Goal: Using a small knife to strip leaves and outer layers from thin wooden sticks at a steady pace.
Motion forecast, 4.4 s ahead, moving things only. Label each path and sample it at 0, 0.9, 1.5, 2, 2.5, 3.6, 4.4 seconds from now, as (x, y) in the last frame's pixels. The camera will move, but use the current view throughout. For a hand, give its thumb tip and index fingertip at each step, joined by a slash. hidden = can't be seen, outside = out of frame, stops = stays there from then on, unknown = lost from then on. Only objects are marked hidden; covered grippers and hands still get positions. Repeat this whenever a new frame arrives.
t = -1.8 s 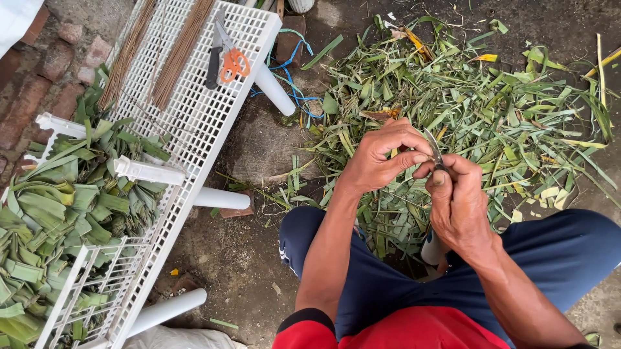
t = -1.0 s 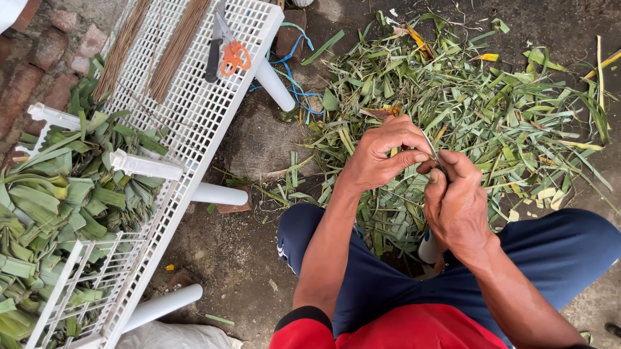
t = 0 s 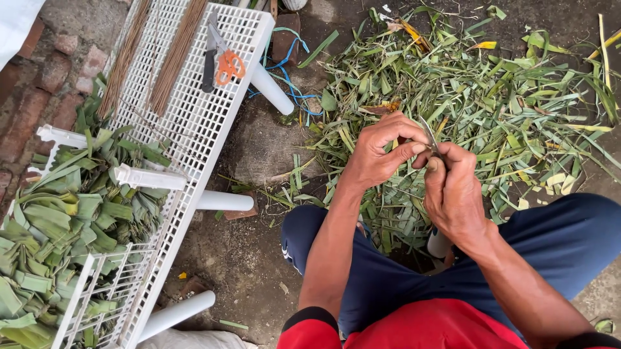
small knife with black handle: (435, 148) (433, 146) (435, 144) (434, 143) (422, 159) (430, 148) (428, 151)
thin wooden stick: (428, 146) (426, 143) (426, 143) (426, 143) (412, 152) (419, 146) (418, 148)
left hand: (425, 146)/(430, 145) (422, 142)/(428, 141) (421, 143)/(427, 141) (421, 142)/(426, 139) (411, 150)/(417, 149) (417, 146)/(423, 145) (416, 147)/(420, 147)

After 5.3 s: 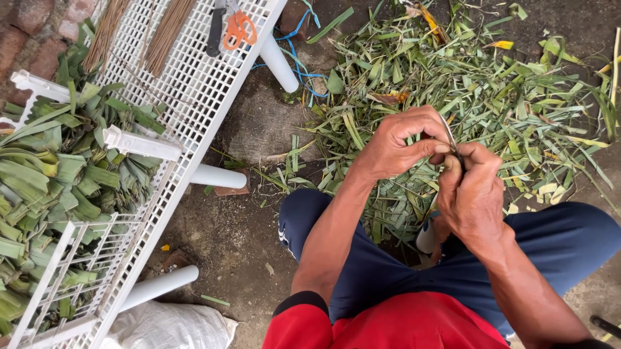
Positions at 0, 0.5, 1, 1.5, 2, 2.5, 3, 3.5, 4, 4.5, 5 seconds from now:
small knife with black handle: (454, 148) (463, 148) (453, 143) (453, 166) (454, 163) (453, 175) (447, 175) (464, 166) (464, 165) (498, 147) (469, 126)
thin wooden stick: (450, 149) (457, 147) (451, 145) (444, 156) (448, 158) (443, 163) (448, 163) (452, 160) (456, 162) (460, 145) (388, 112)
left hand: (445, 150)/(444, 148) (447, 149)/(449, 141) (445, 144)/(449, 137) (444, 156)/(451, 146) (441, 154)/(443, 154) (439, 166)/(440, 160) (442, 169)/(444, 161) (446, 161)/(447, 157) (449, 159)/(450, 155) (452, 148)/(454, 143) (435, 126)/(445, 122)
right hand: (449, 158)/(467, 150) (458, 161)/(477, 145) (449, 157)/(459, 132) (450, 169)/(468, 145) (453, 171)/(464, 148) (452, 173)/(466, 160) (451, 174)/(464, 159) (459, 170)/(478, 156) (461, 171)/(479, 159) (461, 152)/(478, 132) (456, 131)/(456, 134)

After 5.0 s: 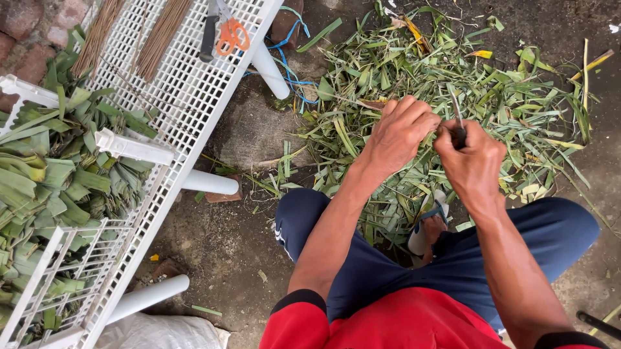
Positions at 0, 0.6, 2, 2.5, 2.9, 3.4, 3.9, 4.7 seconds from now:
small knife with black handle: (458, 124) (484, 137) (468, 146) (466, 146) (462, 143) (461, 144) (466, 144) (455, 142)
thin wooden stick: (380, 111) (457, 150) (462, 146) (461, 145) (457, 143) (456, 142) (460, 142) (449, 142)
left hand: (426, 125)/(436, 120) (453, 150)/(454, 148) (456, 147)/(457, 144) (454, 147)/(456, 144) (450, 143)/(452, 141) (449, 143)/(451, 139) (454, 144)/(455, 140) (442, 144)/(442, 139)
right hand: (446, 129)/(446, 132) (465, 151)/(462, 150) (463, 161)/(478, 151) (461, 160)/(479, 151) (457, 157)/(474, 145) (455, 154)/(472, 144) (462, 156)/(476, 143) (451, 153)/(462, 141)

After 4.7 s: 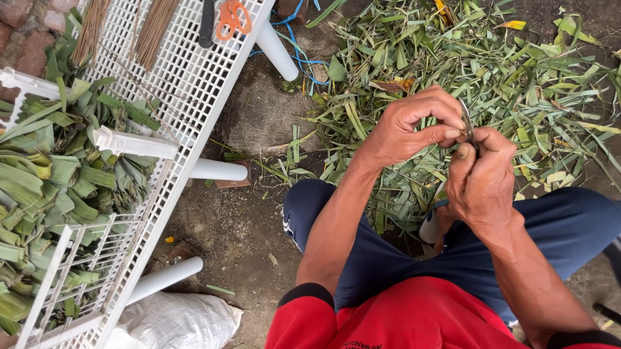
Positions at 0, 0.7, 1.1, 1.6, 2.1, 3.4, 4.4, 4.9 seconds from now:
small knife with black handle: (470, 134) (466, 133) (467, 133) (468, 132) (480, 138) (488, 135) (474, 141) (472, 134)
thin wooden stick: (463, 134) (460, 133) (461, 132) (462, 131) (466, 135) (477, 130) (489, 146) (505, 140)
right hand: (465, 145)/(478, 133) (458, 146)/(473, 136) (459, 142)/(468, 134) (461, 142)/(471, 133) (473, 151)/(491, 144) (485, 151)/(502, 120) (473, 153)/(491, 126) (472, 146)/(483, 133)

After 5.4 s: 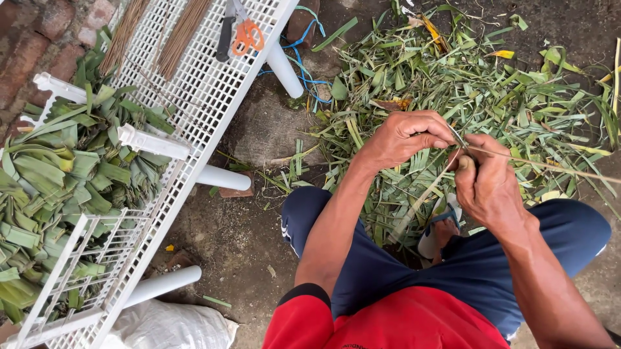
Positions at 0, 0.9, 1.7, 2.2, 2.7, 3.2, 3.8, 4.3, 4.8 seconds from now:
small knife with black handle: (462, 145) (471, 143) (464, 154) (460, 132) (513, 128) (484, 116) (550, 87) (596, 89) (560, 90)
thin wooden stick: (495, 153) (348, 73) (374, 72) (382, 78) (346, 83) (386, 67) (460, 89) (486, 84) (387, 76)
left hand: (443, 144)/(449, 143) (347, 78)/(352, 72) (382, 85)/(381, 71) (394, 86)/(395, 81) (342, 80)/(337, 69) (393, 92)/(392, 79) (427, 110)/(432, 101) (419, 110)/(426, 99) (398, 98)/(397, 88)
right hand: (467, 158)/(476, 135) (454, 150)/(458, 139) (447, 163)/(438, 165) (439, 137)/(434, 139) (493, 125)/(478, 129) (456, 115)/(451, 107) (490, 90)/(500, 66) (531, 76)/(549, 70) (512, 87)/(529, 64)

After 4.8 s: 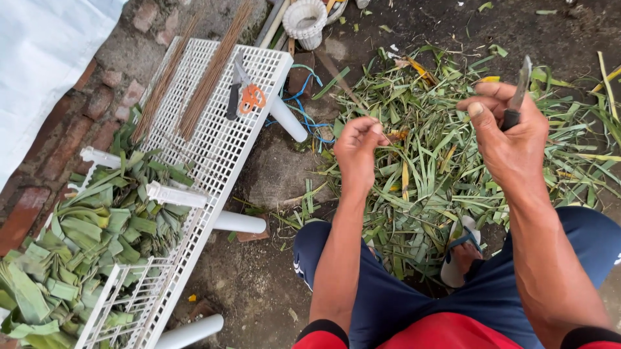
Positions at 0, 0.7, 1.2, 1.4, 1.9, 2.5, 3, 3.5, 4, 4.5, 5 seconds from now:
small knife with black handle: (514, 105) (464, 155) (470, 153) (474, 154) (466, 155) (478, 149) (486, 136) (490, 148) (493, 140) (473, 134) (461, 143)
thin wooden stick: (367, 112) (355, 120) (356, 124) (359, 123) (372, 100) (377, 123) (388, 115) (410, 123) (448, 143) stops
left hand: (380, 130)/(377, 121) (352, 122)/(349, 115) (349, 123)/(345, 114) (349, 121)/(347, 112) (405, 134)/(409, 135) (433, 160)/(451, 159) (445, 146)/(449, 142) (445, 136)/(446, 134) (444, 142)/(449, 136) (443, 146)/(444, 141) (441, 145)/(443, 140)
right hand: (471, 108)/(483, 87) (437, 171)/(433, 169) (440, 170)/(439, 170) (444, 169)/(441, 164) (435, 165)/(433, 172) (446, 168)/(445, 175) (461, 149)/(448, 146) (454, 152)/(456, 141) (455, 152)/(455, 150) (475, 143)/(468, 143) (462, 155)/(468, 142)

